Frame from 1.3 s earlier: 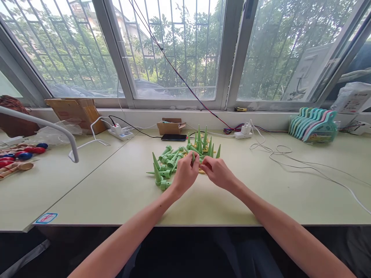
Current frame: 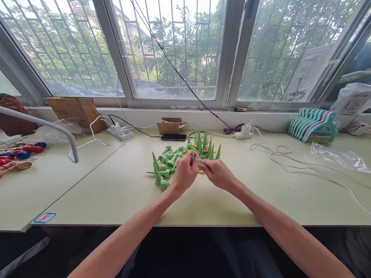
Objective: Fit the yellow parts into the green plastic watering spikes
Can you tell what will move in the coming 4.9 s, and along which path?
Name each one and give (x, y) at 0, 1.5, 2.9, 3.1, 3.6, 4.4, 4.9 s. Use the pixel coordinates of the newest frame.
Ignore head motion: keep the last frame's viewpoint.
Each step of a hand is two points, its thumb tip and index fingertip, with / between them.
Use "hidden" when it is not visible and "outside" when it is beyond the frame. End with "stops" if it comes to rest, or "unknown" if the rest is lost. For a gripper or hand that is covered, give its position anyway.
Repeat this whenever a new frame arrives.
left hand: (198, 156)/(198, 161) (199, 157)/(198, 162) (202, 161)/(201, 166) stops
right hand: (201, 165)/(210, 173) (201, 166)/(210, 173) (202, 171)/(207, 178) (202, 171)/(208, 178) (202, 172)/(209, 179) (202, 172)/(207, 180) (200, 168)/(203, 176)

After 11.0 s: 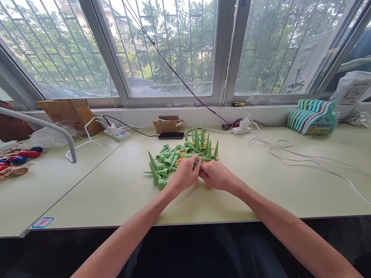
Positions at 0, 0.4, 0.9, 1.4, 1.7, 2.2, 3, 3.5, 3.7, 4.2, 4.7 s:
green plastic watering spike: (195, 164) (195, 164) (195, 165) (195, 165) (196, 165) (196, 164) (194, 160) (192, 158) (192, 158) (191, 157) (193, 153)
left hand: (201, 161)/(201, 168) (202, 162)/(200, 169) (202, 162)/(200, 169) (202, 163)/(200, 170) (201, 163)/(200, 170) (202, 161)/(201, 167) (200, 159)/(200, 164) (199, 155)/(198, 160) (197, 155)/(198, 160) (196, 155)/(197, 157) (197, 155)/(197, 156)
right hand: (200, 172)/(205, 178) (201, 172)/(206, 179) (201, 173)/(206, 180) (200, 173)/(206, 181) (200, 173)/(206, 180) (200, 172)/(204, 179) (200, 169)/(201, 174) (198, 168)/(202, 173) (197, 165)/(203, 172) (197, 160)/(200, 166) (200, 157)/(199, 162)

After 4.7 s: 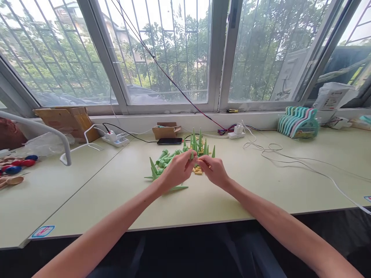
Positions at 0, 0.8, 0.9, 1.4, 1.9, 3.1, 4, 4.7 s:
left hand: (196, 159)/(196, 161) (192, 155)/(194, 158) (192, 155)/(195, 158) (195, 158)/(195, 165) (195, 158)/(195, 164) (189, 152)/(188, 161) (194, 164)/(194, 162) (196, 166)/(192, 161)
right hand: (198, 162)/(198, 166) (192, 170)/(196, 172) (191, 172)/(196, 174) (192, 173)/(195, 176) (192, 173)/(195, 176) (192, 162)/(198, 168) (197, 157)/(203, 164) (195, 161)/(202, 168)

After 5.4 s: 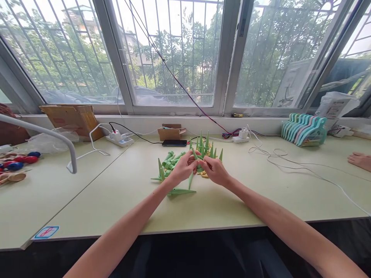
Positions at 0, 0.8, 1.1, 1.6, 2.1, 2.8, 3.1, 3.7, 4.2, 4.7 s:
green plastic watering spike: (195, 155) (198, 165) (196, 166) (200, 164) (203, 164) (229, 143) (229, 143) (226, 143) (223, 145) (222, 145)
left hand: (202, 159)/(200, 156) (200, 157)/(202, 163) (200, 157)/(202, 164) (201, 158)/(197, 167) (203, 161)/(200, 169) (200, 158)/(201, 157) (203, 162)/(203, 161) (204, 163)/(204, 162) stops
right hand: (201, 161)/(209, 168) (198, 171)/(202, 176) (197, 172)/(201, 176) (197, 170)/(204, 170) (201, 168)/(203, 168) (222, 144)/(224, 149) (223, 144)/(223, 147) (222, 144)/(225, 151) (218, 147)/(222, 154) (219, 146)/(221, 153)

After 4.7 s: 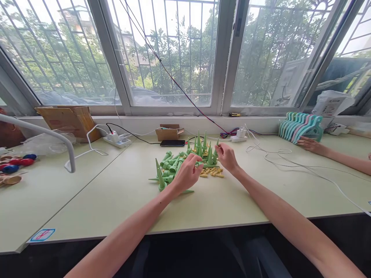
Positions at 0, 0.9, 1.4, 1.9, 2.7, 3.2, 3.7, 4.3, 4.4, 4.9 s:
left hand: (202, 165)/(203, 164) (202, 166)/(203, 165) (203, 166)/(203, 166) (203, 167)/(204, 166) (204, 168)/(202, 168) (201, 165)/(196, 168) stops
right hand: (216, 146)/(218, 152) (215, 147)/(213, 148) (210, 150)/(211, 153) (211, 149)/(211, 153) (206, 157)/(206, 160) (205, 156)/(204, 159) (202, 168)/(205, 172) (203, 175)/(203, 174) stops

